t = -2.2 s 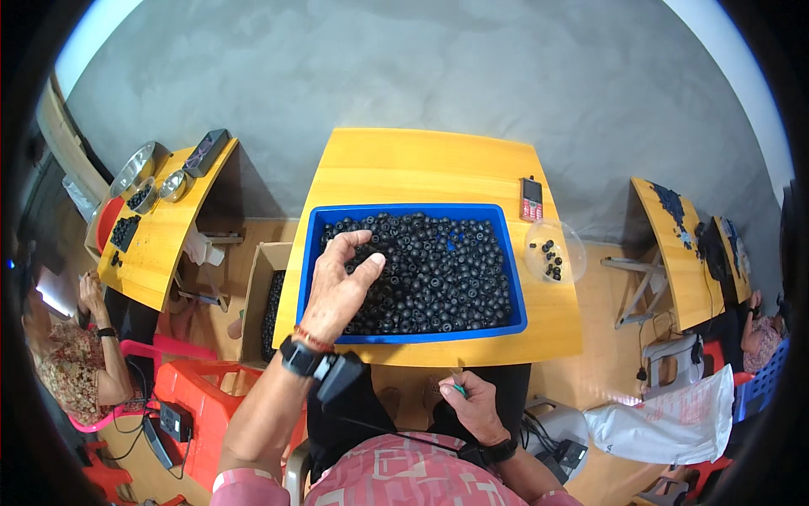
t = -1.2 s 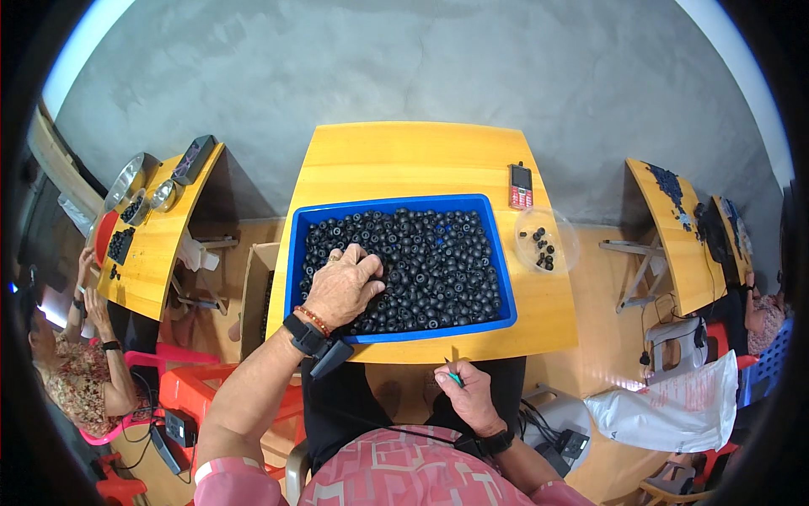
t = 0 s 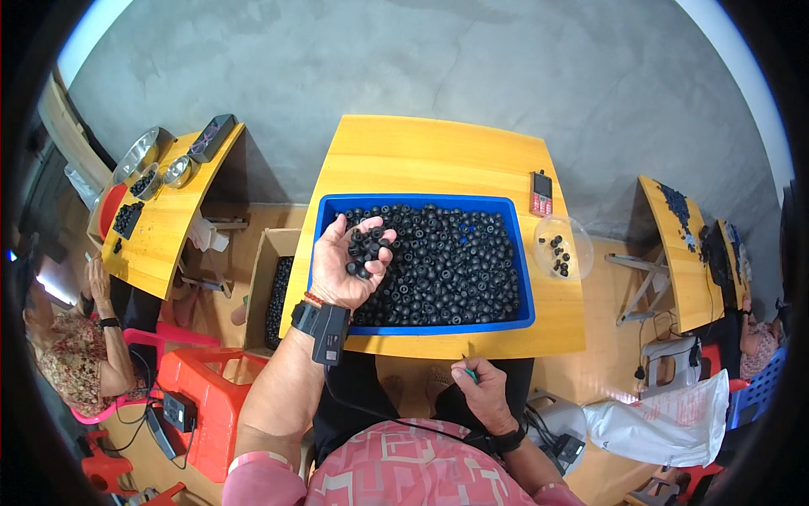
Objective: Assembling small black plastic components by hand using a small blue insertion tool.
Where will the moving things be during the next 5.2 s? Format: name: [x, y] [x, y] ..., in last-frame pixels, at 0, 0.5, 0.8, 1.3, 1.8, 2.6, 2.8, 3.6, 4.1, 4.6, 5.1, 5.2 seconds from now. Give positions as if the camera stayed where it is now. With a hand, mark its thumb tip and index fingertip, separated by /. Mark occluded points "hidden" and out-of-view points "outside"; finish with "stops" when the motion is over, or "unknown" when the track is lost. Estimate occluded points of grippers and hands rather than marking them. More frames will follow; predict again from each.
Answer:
small blade tool with teal handle: [469, 371] [467, 372] [466, 372] [464, 375] [472, 374] [420, 389] [421, 390] [433, 367] [428, 371] [438, 360] [402, 374] [401, 375]
handful of black plastic parts: [365, 250] [372, 256] [361, 234] [359, 259] [371, 283] [392, 370] [392, 370] [381, 393] [379, 400] [380, 397] [374, 393] [374, 394]
left hand: [347, 217]/[377, 222] [364, 221]/[379, 225] [377, 224]/[370, 221] [343, 223]/[372, 229] [356, 255]/[375, 254] [385, 342]/[404, 346] [383, 342]/[405, 342] [387, 358]/[402, 358] [385, 365]/[395, 372] [387, 367]/[396, 369] [377, 362]/[383, 364] [377, 363]/[381, 366]
right hand: [455, 372]/[457, 371] [455, 373]/[457, 371] [454, 374]/[456, 372] [451, 376]/[454, 372] [454, 376]/[457, 371] [417, 389]/[412, 370] [413, 387]/[414, 368] [411, 364]/[414, 357] [408, 374]/[407, 367] [417, 365]/[417, 363] [412, 379]/[405, 360] [408, 381]/[404, 361]

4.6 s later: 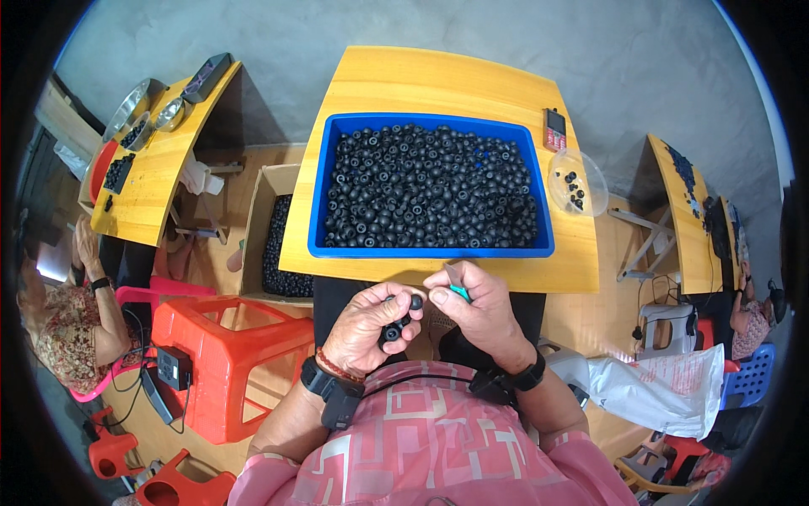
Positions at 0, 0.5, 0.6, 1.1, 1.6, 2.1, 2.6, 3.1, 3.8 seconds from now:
small blade tool with teal handle: [458, 287] [418, 303] [417, 304] [412, 304] [414, 308] [437, 308] [421, 329] [439, 303] [440, 299]
left hand: [401, 295]/[411, 297] [390, 290]/[397, 293] [390, 290]/[394, 294] [392, 296]/[393, 297] [392, 299]/[394, 303] [389, 293]/[396, 300] [393, 289]/[399, 296] [399, 291]/[413, 298] [399, 294]/[409, 302]
right hand: [435, 292]/[434, 291] [428, 309]/[422, 287] [425, 310]/[421, 287] [422, 311]/[418, 289] [426, 313]/[420, 290] [422, 317]/[422, 294] [412, 324]/[415, 311] [418, 311]/[420, 300] [423, 303]/[423, 297]

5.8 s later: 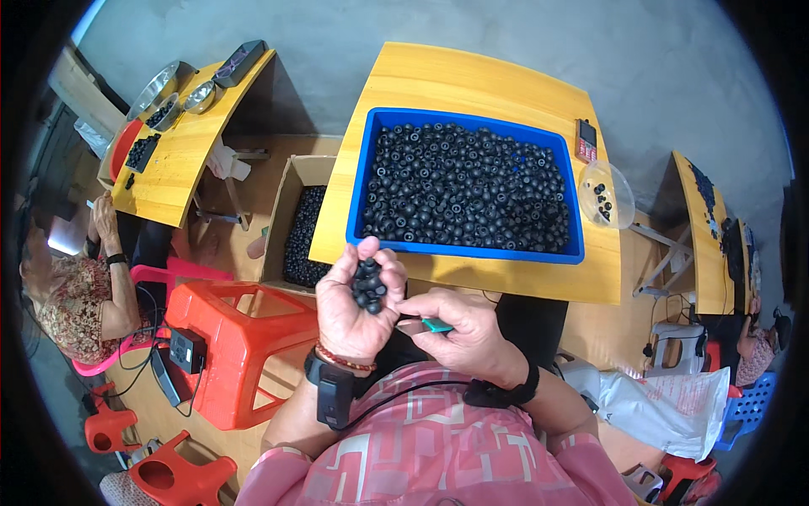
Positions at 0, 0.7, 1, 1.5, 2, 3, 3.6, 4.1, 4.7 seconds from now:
small blade tool with teal handle: [429, 325] [476, 302] [477, 303] [477, 300] [477, 294] [446, 302] [476, 285] [462, 310] [473, 301]
handful of black plastic parts: [368, 286] [406, 295] [416, 328] [414, 330] [416, 330] [414, 328] [412, 330] [415, 329] [421, 330]
left hand: [347, 244]/[369, 246] [391, 252]/[414, 268] [422, 281]/[443, 292] [429, 293]/[443, 294] [429, 291]/[441, 299] [420, 292]/[435, 294] [425, 290]/[435, 299] [424, 288]/[437, 294] [431, 288]/[445, 292]
right hand: [408, 332]/[402, 307] [449, 305]/[448, 289] [454, 306]/[452, 291] [452, 304]/[457, 294] [458, 298]/[455, 289] [455, 312]/[455, 286] [481, 296]/[475, 276] [447, 310]/[456, 293] [449, 307]/[460, 292]

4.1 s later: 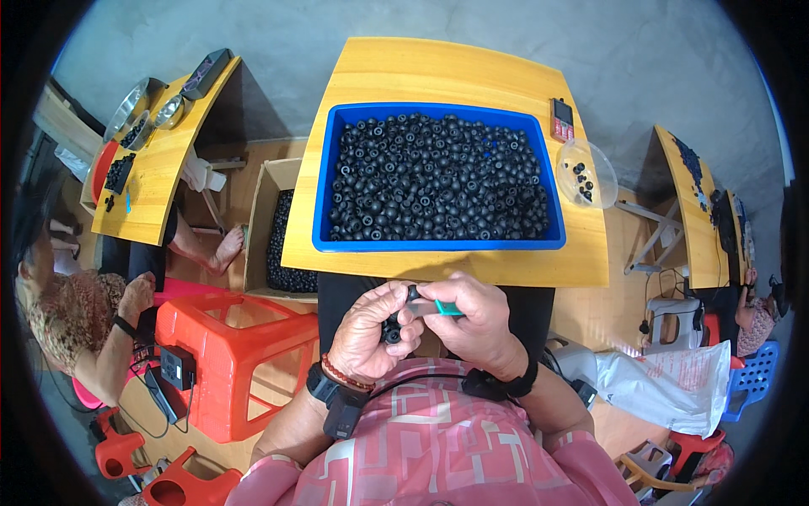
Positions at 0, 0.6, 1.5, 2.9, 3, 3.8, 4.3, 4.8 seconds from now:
small blade tool with teal handle: [437, 307] [448, 298] [429, 305] [447, 273] [449, 274] [429, 279] [426, 301] [407, 314]
handful of black plastic parts: [391, 330] [396, 331] [390, 333] [385, 338] [385, 336] [377, 337] [265, 276] [362, 289]
left hand: [396, 287]/[410, 293] [403, 287]/[418, 289] [396, 293]/[413, 292] [391, 298]/[408, 295] [391, 297]/[408, 294] [386, 297]/[399, 298] [249, 247]/[255, 240] [330, 253]/[365, 252]
right hand: [422, 309]/[429, 290] [424, 306]/[434, 289] [437, 316]/[430, 285] [449, 293]/[444, 268] [451, 292]/[447, 267] [416, 289]/[415, 290] [410, 309]/[413, 304] [393, 320]/[389, 291]

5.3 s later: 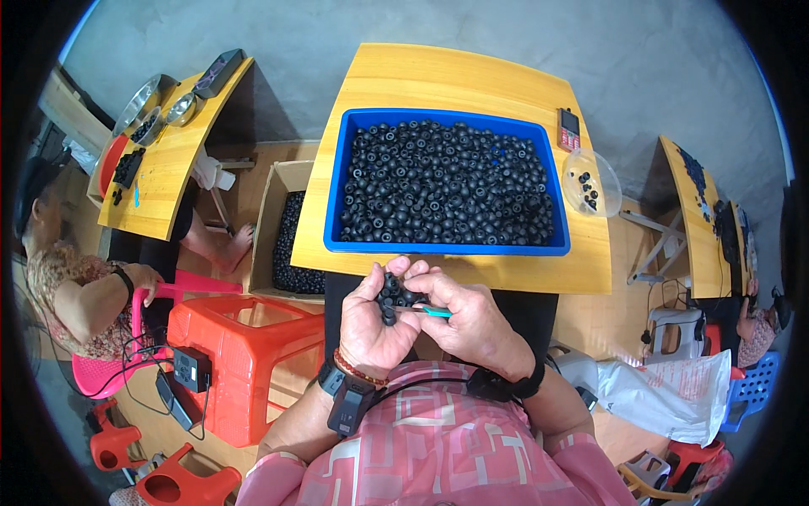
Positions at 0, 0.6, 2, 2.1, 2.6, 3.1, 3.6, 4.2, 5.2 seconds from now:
small blade tool with teal handle: [429, 311] [462, 291] [460, 293] [461, 296] [472, 275] [428, 306] [427, 304] [436, 278] [420, 300]
handful of black plastic parts: [394, 297] [391, 305] [406, 326] [406, 327] [403, 325] stops
round black plastic part: hidden [431, 288] [426, 298] [427, 298] [422, 298] [419, 294] [419, 295] [416, 301] [415, 291]
left hand: [373, 263]/[400, 266] [375, 264]/[399, 280] [412, 289]/[421, 290] [413, 291]/[422, 292] [407, 288]/[417, 294] [403, 288]/[410, 290] [402, 292]/[408, 293] [401, 291]/[406, 298] [402, 289]/[405, 290]
right hand: [418, 317]/[413, 286] [436, 297]/[432, 281] [433, 301]/[434, 293] [435, 303]/[434, 295] [451, 288]/[441, 283] [434, 315]/[432, 288] [433, 317]/[431, 286] [447, 291]/[445, 269] [432, 311]/[428, 286]

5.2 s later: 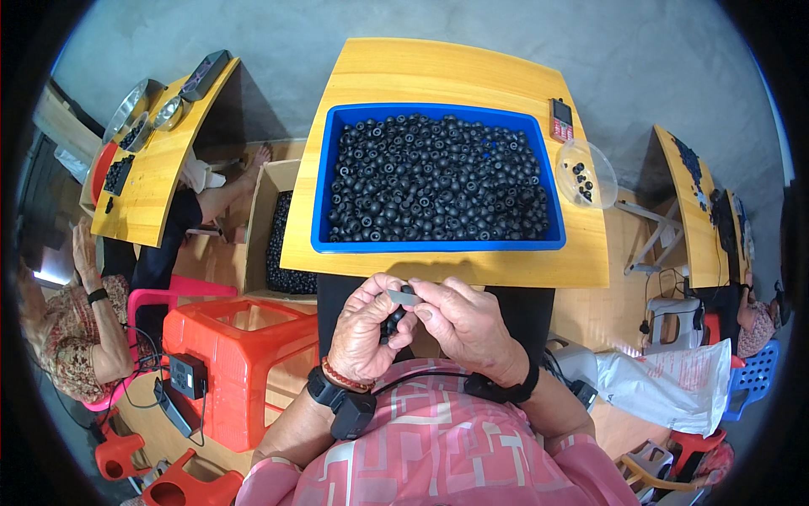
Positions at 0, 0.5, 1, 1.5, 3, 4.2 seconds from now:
small blade tool with teal handle: [412, 300] [449, 283] [427, 321] [446, 299] [424, 303] [427, 309]
handful of black plastic parts: [391, 324] [390, 323] [392, 329] [392, 327] [382, 297] [392, 301]
left hand: [393, 289]/[396, 290] [388, 284]/[395, 294] [397, 287]/[399, 291] [397, 289]/[402, 291] [351, 263]/[388, 247] [368, 268]/[394, 268]
right hand: [424, 311]/[420, 285] [441, 292]/[439, 272] [427, 316]/[424, 298] [423, 305]/[425, 287] [409, 303]/[410, 274] [408, 319]/[418, 303]

